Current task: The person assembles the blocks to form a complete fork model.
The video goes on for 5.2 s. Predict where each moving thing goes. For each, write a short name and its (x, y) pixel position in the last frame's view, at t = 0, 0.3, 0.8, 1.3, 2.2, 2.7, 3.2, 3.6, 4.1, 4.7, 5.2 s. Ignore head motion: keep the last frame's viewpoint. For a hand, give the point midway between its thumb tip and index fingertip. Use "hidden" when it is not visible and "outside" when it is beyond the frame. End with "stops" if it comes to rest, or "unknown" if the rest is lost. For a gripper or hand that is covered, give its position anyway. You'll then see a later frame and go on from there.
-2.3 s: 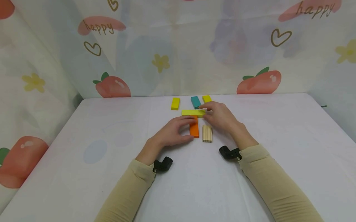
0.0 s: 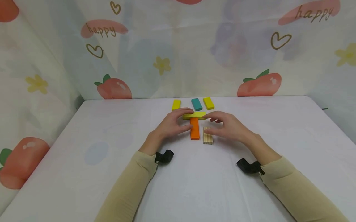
striped natural wood block: (208, 136) (208, 136) (208, 136) (208, 136) (208, 136) (208, 135) (207, 134) (205, 134) (202, 136) (198, 141) (197, 144)
right hand: (210, 125) (210, 128) (211, 133) (210, 137) (211, 137) (211, 136) (210, 134) (209, 135) (206, 138) (202, 143) (201, 146)

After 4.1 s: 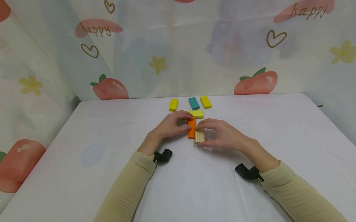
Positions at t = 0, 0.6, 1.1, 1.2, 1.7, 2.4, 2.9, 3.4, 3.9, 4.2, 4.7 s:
striped natural wood block: (200, 136) (195, 140) (194, 144) (194, 144) (194, 147) stops
right hand: (203, 137) (199, 142) (198, 145) (198, 145) (198, 148) (198, 151) (198, 152) (198, 152) (199, 151) stops

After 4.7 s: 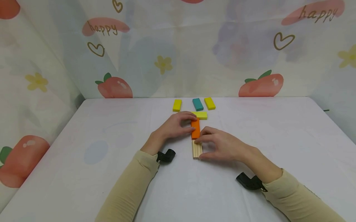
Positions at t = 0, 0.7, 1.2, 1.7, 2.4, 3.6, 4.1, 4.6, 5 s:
right hand: (203, 151) (203, 150) (203, 149) (203, 149) (203, 149) (203, 147) (209, 129) (214, 117) (214, 109)

